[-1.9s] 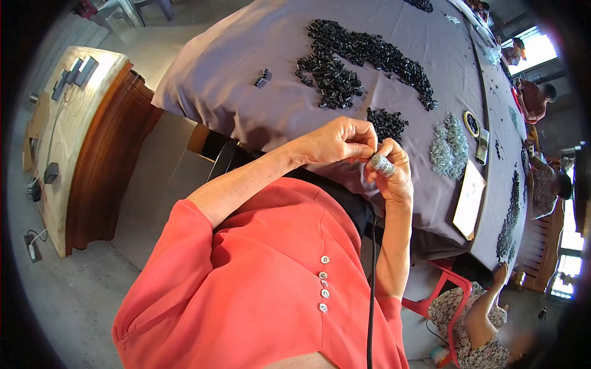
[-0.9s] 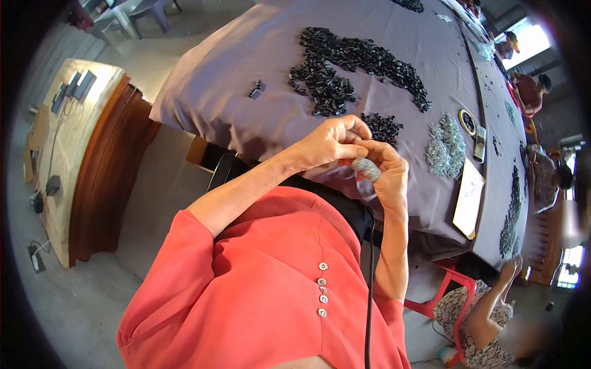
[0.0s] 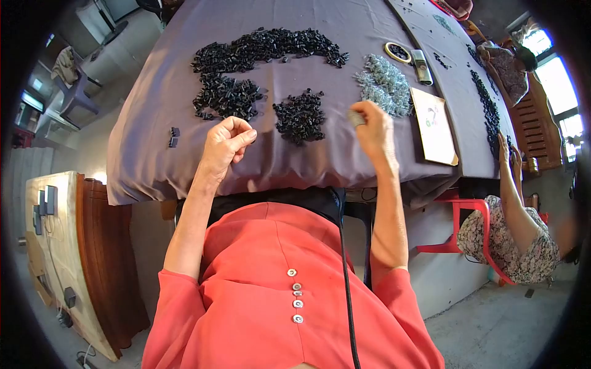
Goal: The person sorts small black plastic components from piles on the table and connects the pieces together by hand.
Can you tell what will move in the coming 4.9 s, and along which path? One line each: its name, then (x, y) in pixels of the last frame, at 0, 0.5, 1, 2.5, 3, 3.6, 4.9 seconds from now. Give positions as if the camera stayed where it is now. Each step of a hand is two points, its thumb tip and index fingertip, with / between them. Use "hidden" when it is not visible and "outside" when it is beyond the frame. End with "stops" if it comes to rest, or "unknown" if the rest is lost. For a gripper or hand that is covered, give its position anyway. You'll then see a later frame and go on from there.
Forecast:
left hand: (254, 131)/(249, 133) (256, 134)/(251, 135) (258, 133)/(254, 135) (210, 131)/(211, 128) (207, 129)/(206, 125) (205, 130)/(206, 122) (198, 129)/(198, 122)
right hand: (354, 114)/(353, 110) (377, 120)/(373, 113) (365, 119)/(363, 111) (396, 113)/(397, 105) (433, 110)/(435, 98) (439, 110)/(447, 101) (403, 106)/(406, 94)

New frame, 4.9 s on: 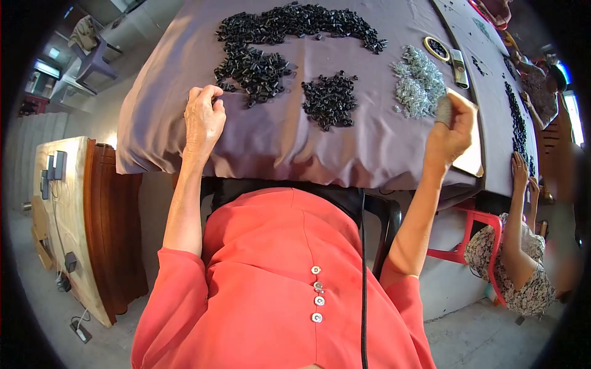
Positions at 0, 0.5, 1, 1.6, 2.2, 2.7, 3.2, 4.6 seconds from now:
left hand: (216, 101)/(217, 93) (211, 101)/(213, 94) (207, 97)/(200, 88) (198, 95)/(196, 94) (271, 89)/(270, 89) (349, 69)/(341, 66) (269, 80)/(266, 77) (289, 84)/(284, 84)
right hand: (443, 108)/(449, 96) (385, 111)/(382, 96) (378, 108)/(378, 98) (397, 101)/(398, 92) (388, 110)/(385, 97) (383, 106)/(384, 97) (386, 110)/(383, 96) (380, 111)/(375, 97)

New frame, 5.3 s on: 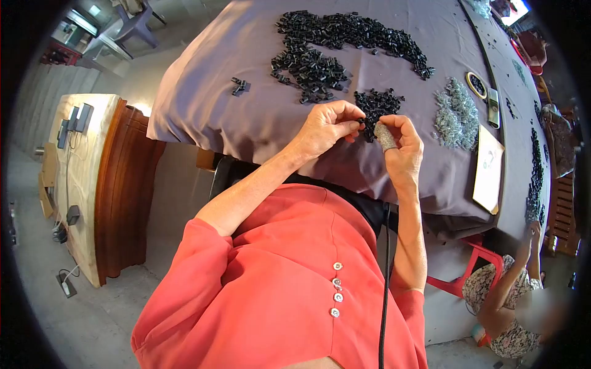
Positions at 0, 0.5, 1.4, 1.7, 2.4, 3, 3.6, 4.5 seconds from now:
black plastic socket: (361, 125) (366, 129) (355, 124) (350, 121) (350, 124) (354, 128) (354, 132) (362, 142)
left hand: (359, 126)/(364, 118) (361, 135)/(366, 127) (352, 125)/(356, 121) (347, 120)/(353, 117) (348, 123)/(352, 119) (352, 127)/(356, 125) (352, 131)/(356, 131) (358, 144)/(360, 145)
right hand: (383, 135)/(383, 121) (376, 136)/(375, 122) (418, 124)/(415, 113) (416, 104)/(408, 89) (384, 131)/(378, 119) (365, 134)/(362, 127) (361, 137)/(364, 133) (356, 149)/(371, 150)

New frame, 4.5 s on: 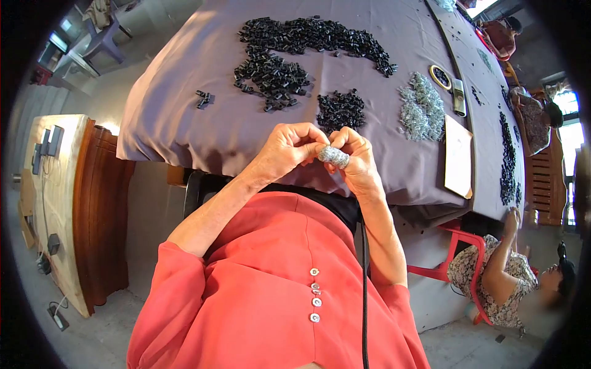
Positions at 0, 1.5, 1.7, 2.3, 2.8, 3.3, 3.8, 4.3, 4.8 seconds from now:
black plastic socket: (328, 145) (310, 131) (308, 131) (308, 133) (277, 121) (248, 113) (223, 106) stops
left hand: (324, 147)/(326, 148) (311, 132)/(307, 131) (309, 132)/(304, 131) (308, 137)/(303, 134) (288, 122)/(282, 120) (271, 100)/(272, 97) (380, 132)/(384, 130) (381, 123)/(376, 129) (383, 123)/(379, 137)
right hand: (323, 152)/(338, 151) (408, 136)/(408, 130) (405, 137)/(404, 131) (401, 137)/(401, 132) (399, 134)/(399, 128) (390, 133)/(385, 127) (388, 131)/(380, 134) (388, 128)/(384, 127) (407, 134)/(408, 118)

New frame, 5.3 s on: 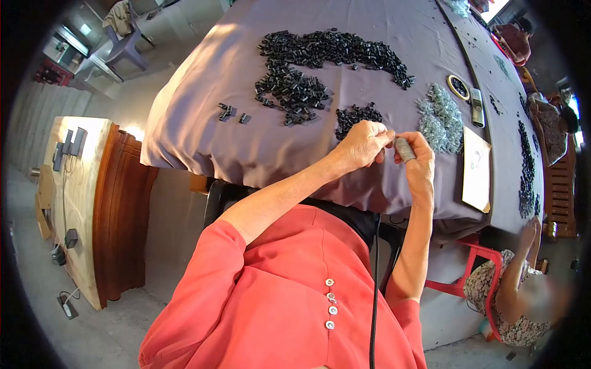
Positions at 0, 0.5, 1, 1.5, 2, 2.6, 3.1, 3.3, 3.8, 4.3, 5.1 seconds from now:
black plastic socket: hidden hidden hidden hidden hidden hidden (363, 135) (360, 140) (357, 145) (353, 141) (354, 146)
left hand: (392, 135)/(389, 149) (324, 110)/(320, 104) (330, 101)/(328, 92) (327, 94)/(323, 87) (328, 99)/(323, 89) (332, 89)/(332, 89) (358, 127)/(364, 132) (356, 132)/(362, 137) (354, 141)/(361, 140) (348, 133)/(353, 136) (350, 143)/(354, 142)
right hand: (398, 142)/(396, 140) (443, 140)/(442, 136) (419, 139)/(417, 136) (456, 149)/(460, 141) (419, 143)/(421, 134) (408, 141)/(409, 136) (379, 150)/(379, 138) (373, 154)/(370, 139) (370, 155)/(367, 142) (368, 153)/(365, 142) (360, 155)/(361, 149)

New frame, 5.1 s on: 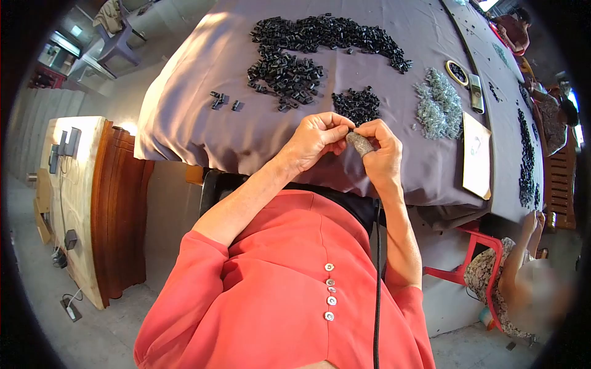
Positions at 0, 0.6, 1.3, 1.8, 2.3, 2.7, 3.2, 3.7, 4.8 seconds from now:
black plastic socket: (351, 130) (346, 130) (344, 130) (345, 130) (345, 130) (347, 132) (346, 133) (351, 144) hidden
left hand: (347, 127)/(351, 126) (342, 127)/(344, 127) (340, 125)/(344, 124) (340, 125)/(345, 125) (341, 128)/(344, 126) (342, 125)/(345, 126) (343, 131)/(345, 131) (348, 145)/(348, 146) (345, 153)/(346, 154)
right hand: (357, 139)/(359, 133) (383, 90)/(381, 85) (384, 85)/(380, 80) (379, 85)/(379, 83) (376, 126)/(368, 117) (358, 131)/(353, 124) (352, 136)/(351, 130) (351, 148)/(360, 148) (347, 159)/(357, 156)

